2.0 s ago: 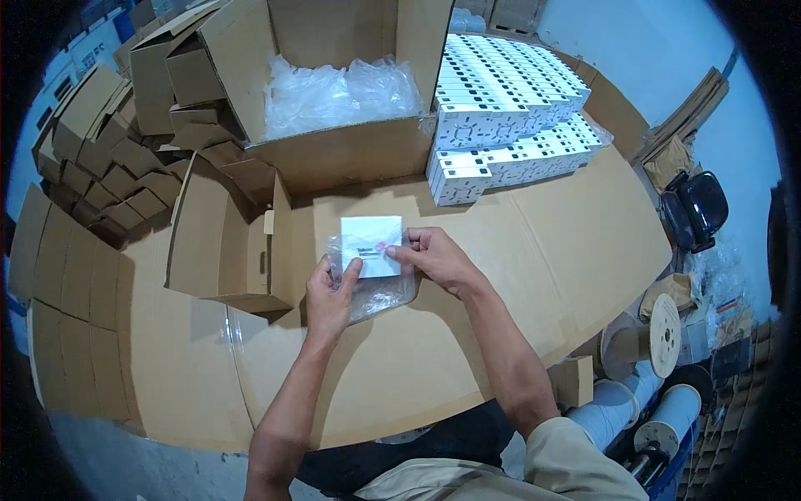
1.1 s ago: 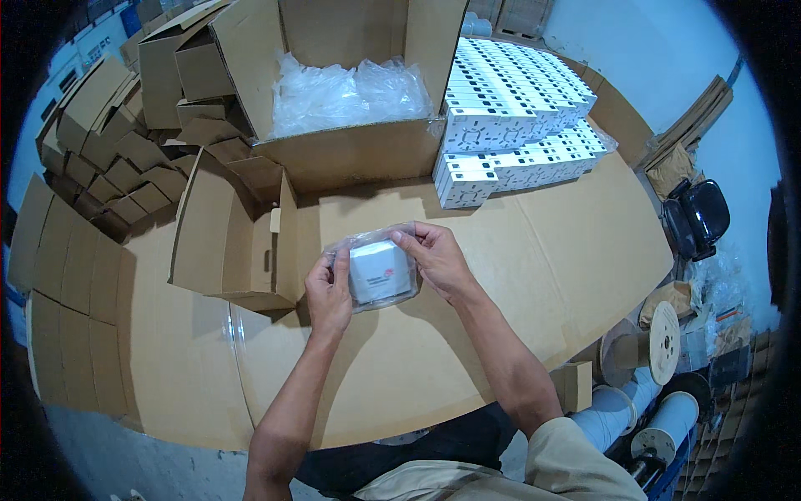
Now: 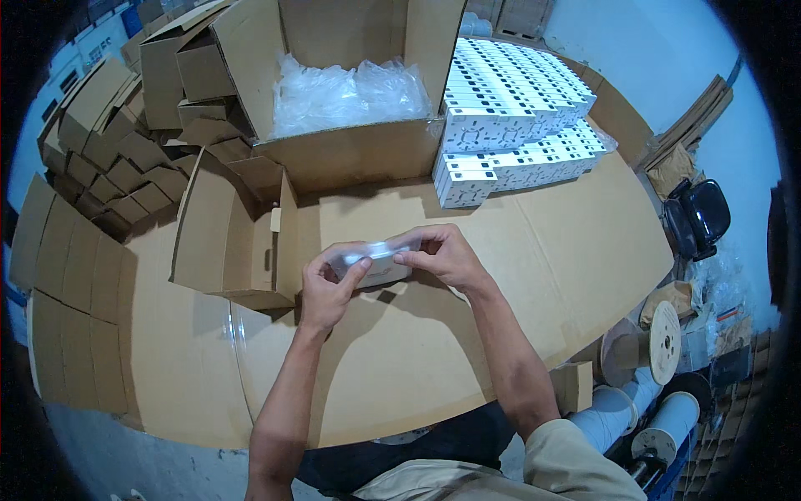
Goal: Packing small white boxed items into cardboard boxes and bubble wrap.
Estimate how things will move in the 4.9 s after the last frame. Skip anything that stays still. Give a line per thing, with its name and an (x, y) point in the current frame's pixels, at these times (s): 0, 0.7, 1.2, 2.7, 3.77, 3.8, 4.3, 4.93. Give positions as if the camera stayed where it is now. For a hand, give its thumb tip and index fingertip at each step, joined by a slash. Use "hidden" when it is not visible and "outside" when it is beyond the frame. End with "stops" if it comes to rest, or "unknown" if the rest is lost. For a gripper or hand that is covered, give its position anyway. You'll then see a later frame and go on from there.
small white square box with logo: (376, 267) (377, 266) (377, 264) (383, 262) (301, 173) (290, 171) (265, 166) (259, 173)
clear plastic bag: (374, 263) (375, 258) (374, 258) (380, 264) (294, 173) (284, 171) (261, 165) (256, 171)
left hand: (369, 261)/(364, 248) (351, 246)/(344, 253) (349, 243)/(342, 252) (375, 266)/(365, 245) (373, 347)/(349, 308) (374, 347)/(349, 309) unknown
right hand: (396, 259)/(389, 243) (399, 241)/(415, 243) (405, 264)/(391, 250) (400, 258)/(392, 238) (339, 186)/(339, 167) (329, 181)/(329, 162) (296, 164)/(292, 148) (288, 165)/(274, 154)

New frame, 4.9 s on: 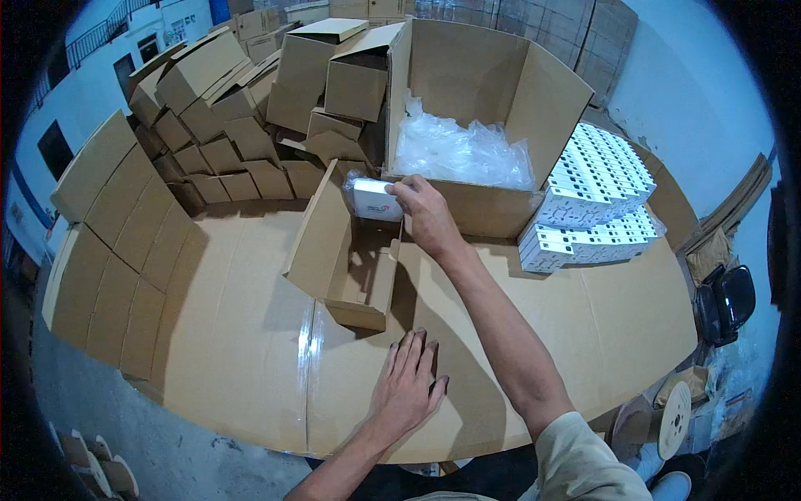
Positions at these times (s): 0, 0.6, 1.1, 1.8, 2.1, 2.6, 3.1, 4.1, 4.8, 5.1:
small white square box with logo: (377, 200) (378, 211) stops
small white square box with logo: (548, 258) (548, 258) (548, 258) (548, 258) (548, 258) (551, 265) (543, 269) (468, 256) (469, 270) (471, 269)
right hand: (402, 201)/(393, 187) (397, 212)/(393, 205) (396, 227)/(394, 207) (540, 269)/(546, 246) (550, 273)/(561, 247) (552, 274)/(560, 256) (545, 278)/(551, 261) (483, 279)/(487, 265) (480, 287)/(489, 258) (497, 289)/(498, 257)

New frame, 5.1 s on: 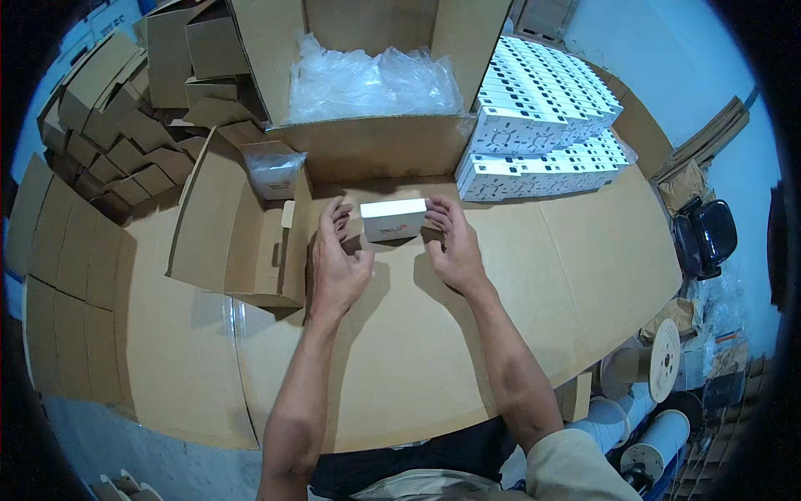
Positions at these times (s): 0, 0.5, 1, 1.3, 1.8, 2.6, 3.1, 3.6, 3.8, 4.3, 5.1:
clear plastic bag: hidden hidden hidden hidden (397, 23) (431, 182) (409, 305) (405, 303) (407, 294) (401, 280) (401, 278)
left hand: (361, 247)/(343, 201) (373, 110)/(367, 87) (387, 58)/(375, 54) (383, 70)/(366, 60) (377, 19)/(366, 11) (395, 153)/(395, 139) (396, 274)/(396, 267) (382, 267)/(375, 265) (390, 276)/(385, 271) (373, 264)/(385, 261) (352, 253)/(355, 258)
right hand: (436, 239)/(432, 200) (440, 238)/(434, 211) (435, 242)/(432, 217) (435, 241)/(432, 216) (438, 239)/(436, 216) (446, 245)/(444, 235) (411, 281)/(408, 261) (416, 279)/(415, 271) (424, 263)/(424, 264) (427, 251)/(430, 251) (446, 239)/(442, 251)

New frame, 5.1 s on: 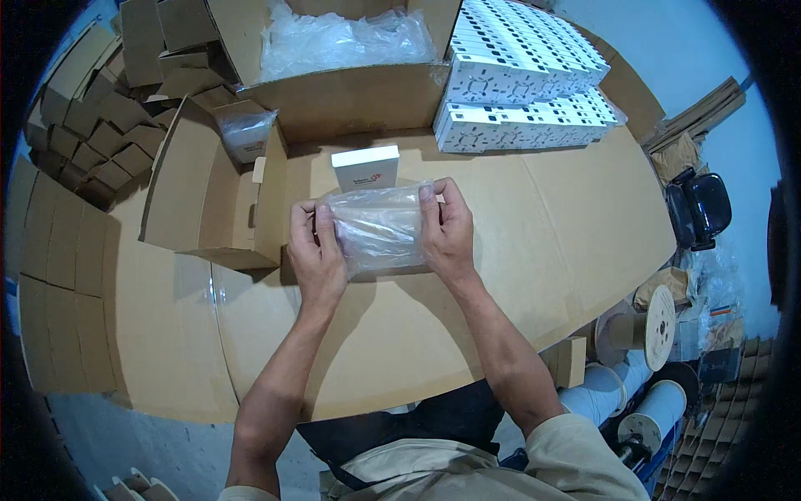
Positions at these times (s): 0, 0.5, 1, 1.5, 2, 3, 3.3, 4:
clear plastic bag: (378, 229) (370, 221) (388, 254) (383, 249) (377, 249) (378, 234) stops
left hand: (325, 204)/(330, 211) (321, 207)/(333, 210) (352, 224)/(336, 209) (347, 216)/(354, 229) (331, 209)/(343, 221) (350, 215)/(345, 221) (385, 234)/(358, 219) (385, 241)/(361, 219)
right hand: (424, 187)/(422, 201) (407, 196)/(407, 210) (396, 224)/(401, 228) (418, 194)/(419, 193) (398, 202)/(391, 214) (405, 198)/(400, 212) (407, 197)/(400, 199) (402, 205)/(405, 191)

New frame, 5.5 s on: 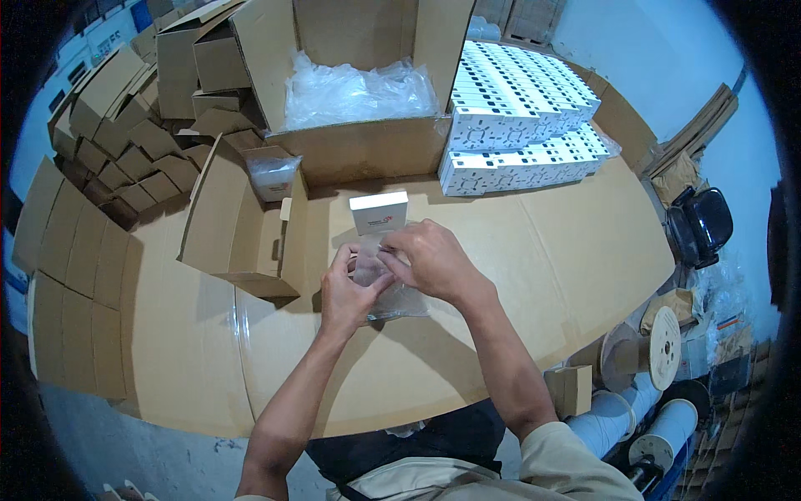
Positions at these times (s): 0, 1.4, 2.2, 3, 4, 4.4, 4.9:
small white square box with logo: (379, 213) (379, 213) (383, 207) (395, 187) (398, 231) (380, 241) (375, 232)
clear plastic bag: (387, 283) (387, 263) (384, 262) (383, 263) (385, 273) (380, 283) (378, 274)
left hand: (392, 274)/(367, 254) (396, 280)/(374, 252) (395, 279)/(369, 251) (394, 278)/(370, 250) (389, 278)/(370, 252) (367, 248)/(374, 249) (356, 239)/(364, 241)
right hand: (387, 257)/(391, 246) (441, 200)/(419, 193) (408, 210)/(405, 193) (429, 202)/(439, 194) (426, 214)/(434, 206) (410, 219)/(414, 213) (408, 233)/(407, 231)

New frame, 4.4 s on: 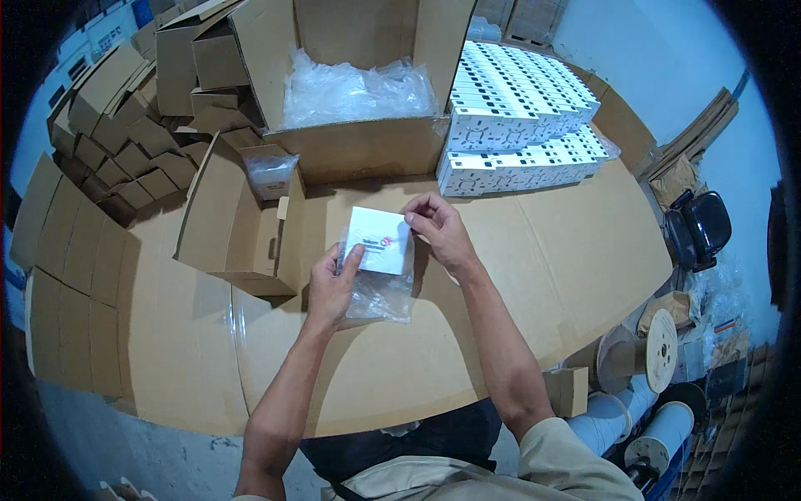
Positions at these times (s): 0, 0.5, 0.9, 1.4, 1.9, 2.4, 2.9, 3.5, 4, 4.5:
small white square box with logo: (377, 240) (372, 232) (373, 267) (379, 250) (379, 251) stops
clear plastic bag: (377, 283) (375, 274) (374, 262) (378, 242) (380, 245) (380, 246) (381, 246) (386, 253) stops
left hand: (364, 248)/(371, 248) (353, 239)/(361, 240) (341, 234)/(359, 231) (342, 218)/(356, 206) (367, 237)/(368, 225) (362, 229)/(355, 235) (358, 230)/(347, 228) (360, 240)/(359, 222) (377, 246)/(369, 224) (376, 257)/(369, 241)
right hand: (407, 219)/(412, 213) (406, 233)/(405, 231) (406, 227)/(405, 225) (390, 249)/(390, 211) (394, 240)/(389, 227) (399, 226)/(406, 230) (399, 254)/(388, 233) (396, 254)/(391, 234) (396, 249)/(394, 231) (399, 247)/(402, 232)

